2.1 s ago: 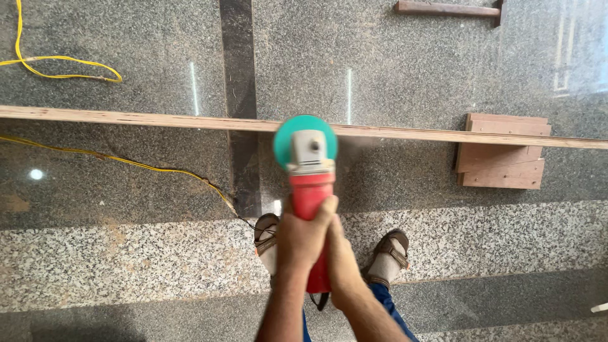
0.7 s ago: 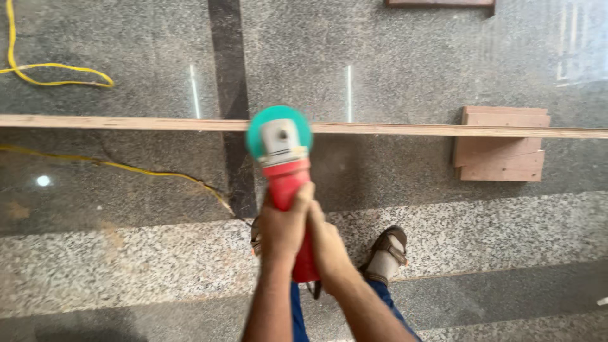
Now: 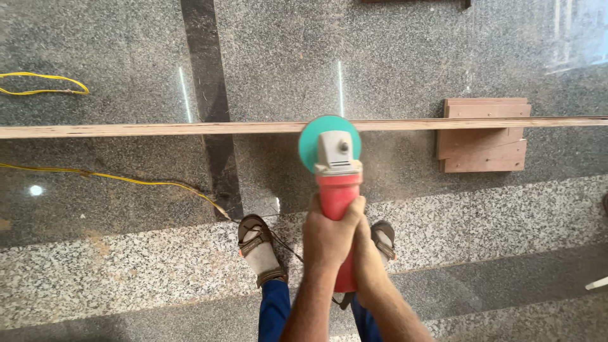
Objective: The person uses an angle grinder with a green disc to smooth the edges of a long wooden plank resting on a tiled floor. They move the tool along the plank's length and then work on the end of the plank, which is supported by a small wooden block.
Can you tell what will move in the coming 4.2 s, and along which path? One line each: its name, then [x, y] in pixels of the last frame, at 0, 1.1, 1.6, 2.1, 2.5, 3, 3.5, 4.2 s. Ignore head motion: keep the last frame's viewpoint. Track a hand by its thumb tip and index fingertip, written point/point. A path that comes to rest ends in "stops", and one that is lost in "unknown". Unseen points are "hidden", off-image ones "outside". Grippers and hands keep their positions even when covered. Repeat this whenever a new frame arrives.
red angle grinder with green disc: [339, 192] [305, 187] [280, 179] [226, 187] [329, 193] [325, 188] [414, 186] [332, 186]
left hand: [360, 200]/[335, 191] [325, 197]/[310, 189] [293, 189]/[282, 185] [237, 191]/[230, 184] [350, 199]/[327, 197] [352, 191]/[333, 184] [446, 193]/[411, 188] [360, 190]/[336, 183]
right hand: [365, 219]/[342, 230] [333, 211]/[313, 214] [302, 204]/[280, 212] [253, 211]/[236, 236] [351, 219]/[328, 227] [352, 211]/[322, 228] [436, 214]/[396, 215] [359, 208]/[328, 219]

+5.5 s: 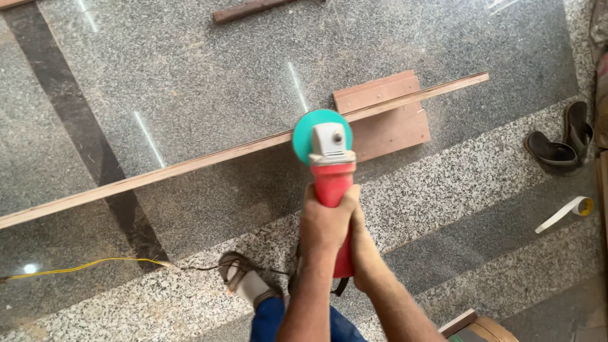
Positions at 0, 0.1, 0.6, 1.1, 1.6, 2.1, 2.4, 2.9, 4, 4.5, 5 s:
red angle grinder with green disc: [333, 182] [344, 177] [323, 169] [273, 184] [240, 210] [264, 189] [195, 215] [273, 206] [206, 230] [270, 208] [236, 217]
left hand: [355, 188]/[329, 186] [366, 183]/[337, 179] [346, 175]/[319, 176] [288, 189]/[270, 191] [251, 210]/[236, 209] [275, 196]/[263, 197] [205, 216]/[202, 212] [278, 215]/[265, 209] [214, 231]/[208, 226] [278, 218]/[262, 208] [248, 223]/[240, 219]
right hand: [359, 203]/[333, 212] [369, 201]/[345, 209] [351, 193]/[331, 203] [301, 203]/[292, 213] [271, 222]/[263, 236] [294, 213]/[281, 222] [226, 228]/[218, 247] [297, 228]/[281, 235] [235, 245]/[229, 253] [293, 229]/[285, 236] [270, 234]/[261, 250]

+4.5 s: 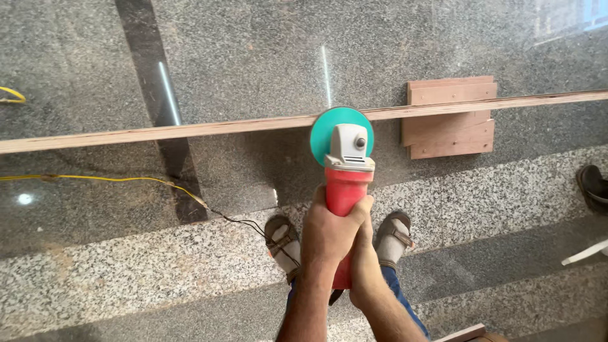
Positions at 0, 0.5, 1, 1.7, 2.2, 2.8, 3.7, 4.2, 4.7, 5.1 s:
red angle grinder with green disc: [347, 188] [306, 189] [288, 194] [307, 192] [371, 190] [364, 185] [412, 182] [343, 187] [396, 179] [431, 175]
left hand: [368, 200]/[342, 186] [331, 199]/[313, 193] [313, 198]/[295, 190] [331, 197]/[311, 191] [396, 199]/[366, 193] [396, 190]/[370, 183] [447, 193]/[408, 185] [374, 188]/[352, 182] [434, 186]/[398, 180] [471, 182]/[437, 176]
right hand: [368, 214]/[343, 218] [338, 214]/[315, 228] [320, 215]/[299, 232] [335, 212]/[311, 235] [394, 214]/[362, 218] [389, 209]/[357, 222] [439, 208]/[400, 215] [374, 207]/[344, 226] [423, 205]/[386, 214] [453, 202]/[414, 209]

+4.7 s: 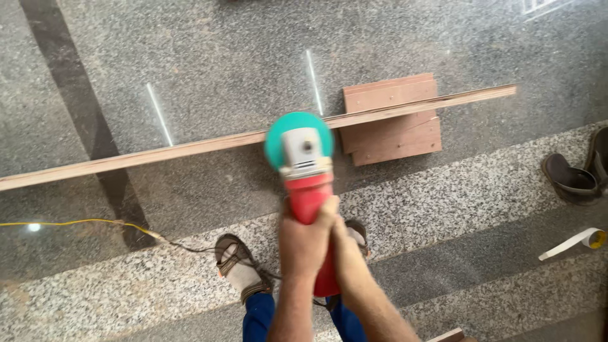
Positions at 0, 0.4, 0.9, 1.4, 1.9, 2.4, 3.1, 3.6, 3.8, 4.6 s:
red angle grinder with green disc: [310, 192] [347, 184] [434, 168] [454, 165] [451, 159] [453, 154] [445, 168] [432, 178] [428, 180] [446, 177]
left hand: [333, 199]/[309, 193] [375, 192]/[350, 186] [479, 176]/[438, 166] [501, 174]/[458, 160] [495, 173]/[454, 163] [492, 172]/[451, 164] [489, 179]/[447, 169] [479, 189]/[444, 176] [475, 188]/[441, 175] [487, 186]/[451, 178]
right hand: [339, 217]/[315, 226] [374, 211]/[345, 219] [455, 203]/[413, 203] [474, 195]/[425, 192] [466, 196]/[422, 194] [471, 191]/[424, 187] [463, 202]/[419, 198] [447, 211]/[407, 209] [444, 212]/[407, 207] [471, 205]/[432, 208]

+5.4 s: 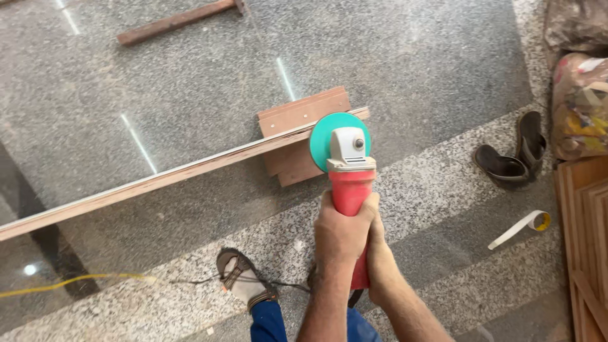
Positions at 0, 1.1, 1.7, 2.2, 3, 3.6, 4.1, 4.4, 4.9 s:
red angle grinder with green disc: [351, 188] [276, 213] [300, 205] [322, 195] [288, 213] [306, 199] [322, 191] [287, 207] [304, 195]
left hand: [375, 197]/[347, 197] [298, 214]/[283, 209] [322, 211]/[305, 206] [342, 202]/[320, 198] [309, 216]/[292, 210] [325, 204]/[307, 203] [335, 202]/[314, 198] [304, 213]/[284, 212] [317, 204]/[297, 200]
right hand: [378, 214]/[353, 223] [308, 231]/[291, 242] [329, 227]/[311, 231] [348, 218]/[327, 226] [323, 230]/[306, 237] [336, 214]/[321, 223] [351, 215]/[331, 218] [318, 224]/[307, 230] [335, 214]/[320, 223]

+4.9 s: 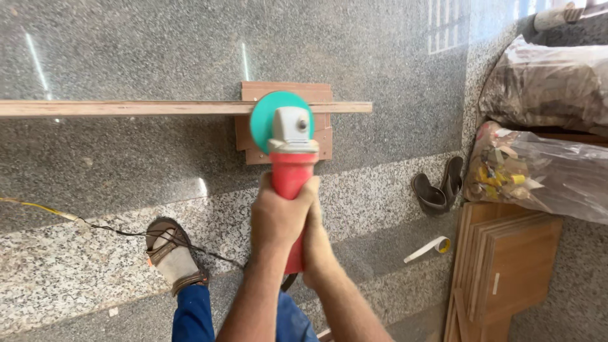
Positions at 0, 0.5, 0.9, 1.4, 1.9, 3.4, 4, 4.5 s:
red angle grinder with green disc: [292, 172] [322, 170] [302, 162] [270, 166] [269, 170] [226, 180] [165, 181] [162, 181]
left hand: [313, 182]/[285, 176] [341, 181]/[311, 175] [322, 176]/[292, 174] [284, 177]/[258, 172] [282, 180]/[259, 177] [236, 185]/[222, 188] [178, 186]/[169, 184] [170, 185]/[162, 182]
right hand: [319, 198]/[292, 207] [346, 201]/[307, 205] [328, 193]/[297, 199] [298, 194]/[275, 203] [297, 199]/[271, 209] [261, 205]/[248, 214] [202, 200]/[195, 213] [206, 201]/[196, 220]

